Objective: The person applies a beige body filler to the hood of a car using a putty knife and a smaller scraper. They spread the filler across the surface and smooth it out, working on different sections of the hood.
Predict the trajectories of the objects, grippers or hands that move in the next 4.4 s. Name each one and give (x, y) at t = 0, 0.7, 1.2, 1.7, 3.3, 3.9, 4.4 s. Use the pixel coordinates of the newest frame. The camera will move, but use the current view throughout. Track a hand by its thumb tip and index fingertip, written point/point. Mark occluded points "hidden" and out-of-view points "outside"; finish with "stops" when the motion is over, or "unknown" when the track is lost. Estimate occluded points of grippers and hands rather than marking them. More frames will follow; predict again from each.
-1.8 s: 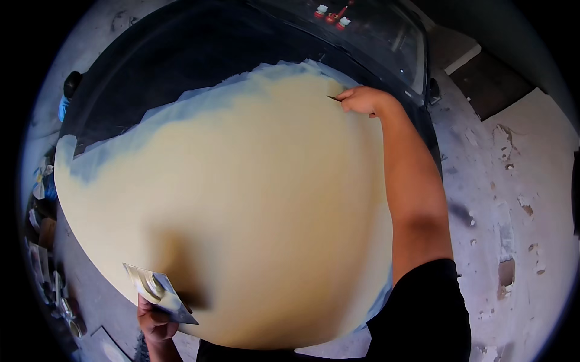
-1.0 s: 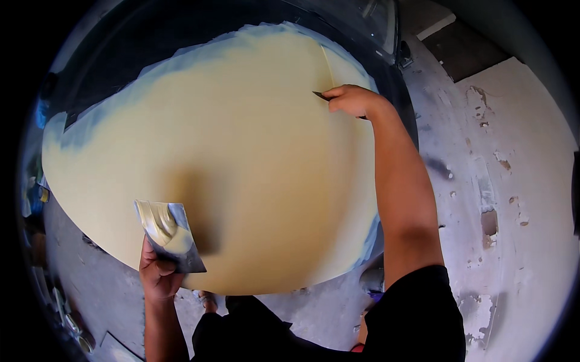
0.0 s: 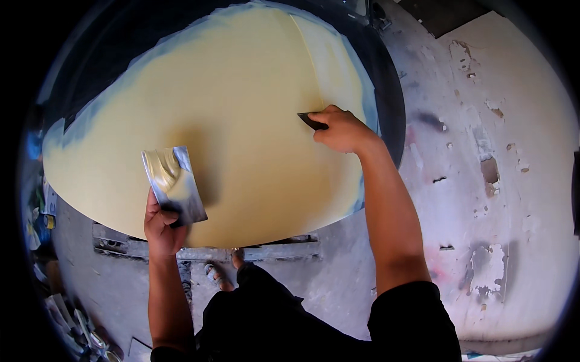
shiny metal putty blade with beige filler: (175, 186) (213, 178) (227, 146) (197, 172) (201, 166) (260, 211) (195, 163)
small dark scraper: (314, 121) (297, 176) (314, 147) (312, 101) (306, 243) (317, 246) (328, 105)
left hand: (171, 220)/(167, 172) (211, 217)/(208, 165) (220, 199)/(220, 147) (199, 209)/(192, 161) (194, 200)/(193, 156) (247, 239)/(255, 190) (197, 208)/(190, 149)
right hand: (321, 135)/(316, 117) (305, 200)/(298, 169) (320, 167)/(310, 139) (323, 110)/(313, 102) (298, 260)/(303, 236) (306, 273)/(313, 245) (328, 123)/(330, 98)

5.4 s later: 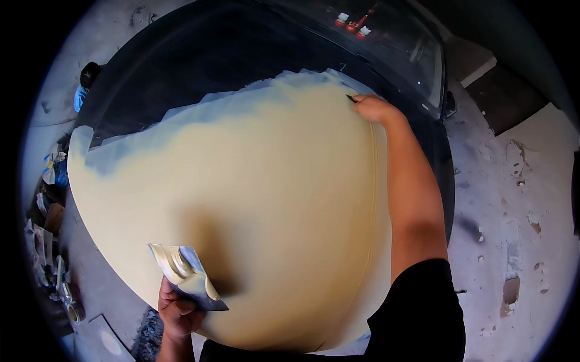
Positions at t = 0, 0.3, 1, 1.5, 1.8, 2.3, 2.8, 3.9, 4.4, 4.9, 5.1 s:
shiny metal putty blade with beige filler: (188, 277) (191, 274) (197, 267) (197, 261) (198, 257) (198, 256) (249, 319) (214, 274) (213, 274) (216, 271) (218, 272)
small dark scraper: (353, 100) (356, 126) (351, 224) (328, 303) (312, 336) (288, 355) outside (365, 138) (356, 156) (349, 219) (344, 248)
left hand: (190, 306)/(182, 258) (189, 305)/(186, 256) (191, 297)/(192, 251) (189, 289)/(193, 247) (188, 284)/(193, 242) (188, 281)/(193, 244) (233, 338)/(246, 309) (208, 305)/(208, 260) (207, 306)/(209, 260) (208, 301)/(214, 259) (208, 299)/(215, 260)
right hand: (356, 107)/(353, 101) (359, 136)/(353, 128) (353, 240)/(353, 217) (324, 320)/(330, 297) (301, 348)/(310, 331) outside/(285, 352) outside (369, 149)/(365, 140) (360, 169)/(353, 161) (351, 235)/(351, 214) (345, 265)/(348, 241)

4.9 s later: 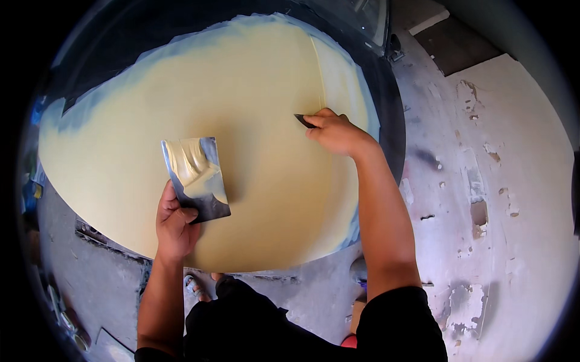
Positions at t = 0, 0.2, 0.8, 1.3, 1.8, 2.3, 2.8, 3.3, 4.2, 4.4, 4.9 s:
shiny metal putty blade with beige filler: (196, 179) (197, 178) (196, 173) (195, 171) (201, 181) (221, 180) (170, 177) (171, 175) (177, 161) (178, 159) (178, 156)
small dark scraper: (306, 121) (307, 145) (299, 220) (290, 266) (294, 287) (298, 178) (323, 40) (302, 37) (305, 140) (305, 168) (297, 237)
left hand: (191, 216)/(192, 168) (191, 214)/(193, 167) (188, 206)/(191, 161) (186, 202)/(190, 160) (195, 214)/(201, 171) (208, 226)/(210, 161) (174, 210)/(162, 162) (175, 209)/(163, 162) (175, 197)/(172, 150) (174, 192)/(172, 148) (172, 184)/(173, 143)
right hand: (311, 132)/(307, 119) (311, 158)/(310, 141) (299, 240)/(300, 216) (283, 283)/(288, 260) (286, 303)/(294, 283) (299, 198)/(299, 172) (322, 44)/(324, 38) (303, 42)/(299, 39) (313, 153)/(307, 136) (312, 185)/(308, 164) (295, 257)/(296, 234)

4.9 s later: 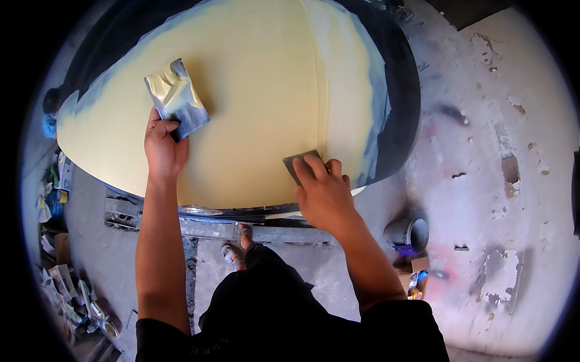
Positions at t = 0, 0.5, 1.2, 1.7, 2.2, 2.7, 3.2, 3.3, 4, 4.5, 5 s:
shiny metal putty blade with beige filler: (178, 100) (177, 99) (274, 178) (320, 154) (349, 197) (316, 215) (289, 161) (277, 161) (191, 142) (192, 149) (193, 151)
small dark scraper: (303, 167) (296, 215) (315, 201) (342, 215) (381, 199) (368, 186) (320, 185) (332, 166) (331, 4) outside outside
left hand: (173, 124)/(174, 91) (172, 120)/(173, 90) (265, 221)/(271, 157) (317, 218)/(308, 150) (316, 222)/(361, 190) (296, 230)/(309, 194) (273, 203)/(275, 158) (254, 191)/(251, 151) (192, 161)/(176, 136) (196, 166)/(177, 146) (196, 168)/(176, 148)
right hand: (302, 190)/(301, 164) (289, 235)/(291, 211) (314, 233)/(313, 208) (354, 215)/(352, 190) (392, 195)/(393, 164) (381, 210)/(369, 196) (322, 214)/(322, 191) (333, 194)/(337, 168) (338, 9)/(331, 7) outside outside

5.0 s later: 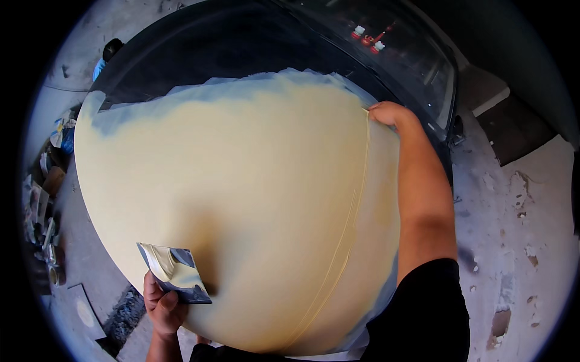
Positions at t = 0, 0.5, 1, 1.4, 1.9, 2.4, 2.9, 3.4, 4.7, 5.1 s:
shiny metal putty blade with beige filler: (175, 273) (178, 270) (185, 261) (189, 258) (186, 252) (186, 252) (185, 247) (223, 347) (176, 332) (174, 329)
small dark scraper: (366, 110) (360, 141) (350, 207) (336, 266) (304, 325) (282, 352) outside outside outside (268, 349)
left hand: (172, 295)/(161, 258) (172, 292)/(166, 253) (175, 284)/(173, 248) (175, 279)/(175, 244) (173, 272)/(174, 240) (173, 270)/(175, 240) (170, 266)/(173, 234) outside/(216, 331) (164, 346)/(169, 320) (161, 344)/(167, 316)
right hand: (372, 118)/(370, 117) (368, 156)/(359, 145) (352, 225)/(350, 205) (338, 285)/(339, 258) (303, 342)/(308, 319) outside/(282, 349) outside outside outside/(269, 360) (254, 352)/(267, 346)

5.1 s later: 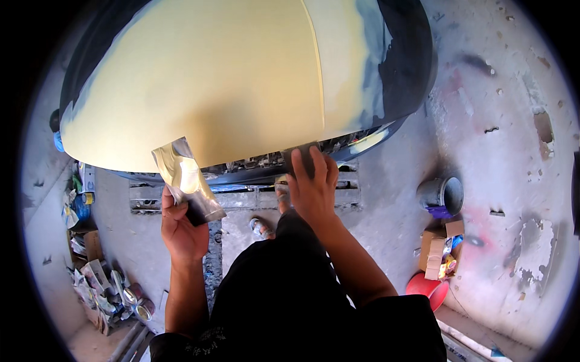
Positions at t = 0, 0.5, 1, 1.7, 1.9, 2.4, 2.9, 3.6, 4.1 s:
shiny metal putty blade with beige filler: (188, 181) (188, 180) (192, 180) (183, 174) (178, 178) (176, 180) (178, 178) (161, 194) (171, 205)
small dark scraper: (303, 162) (297, 165) (316, 171) (268, 171) (296, 170) (268, 174) (255, 181) (286, 170) (209, 252)
left hand: (182, 209)/(177, 172) (181, 207)/(178, 171) (183, 205)/(179, 171) (173, 198)/(174, 165) (167, 200)/(169, 166) (164, 200)/(167, 166) (167, 202)/(170, 164) (151, 219)/(151, 183) (161, 230)/(161, 191)
right hand: (293, 178)/(297, 154) (286, 183)/(291, 158) (301, 185)/(314, 159) (251, 188)/(266, 158) (279, 179)/(300, 156) (255, 185)/(274, 161) (243, 194)/(260, 168) (273, 171)/(298, 157) (210, 274)/(200, 245)

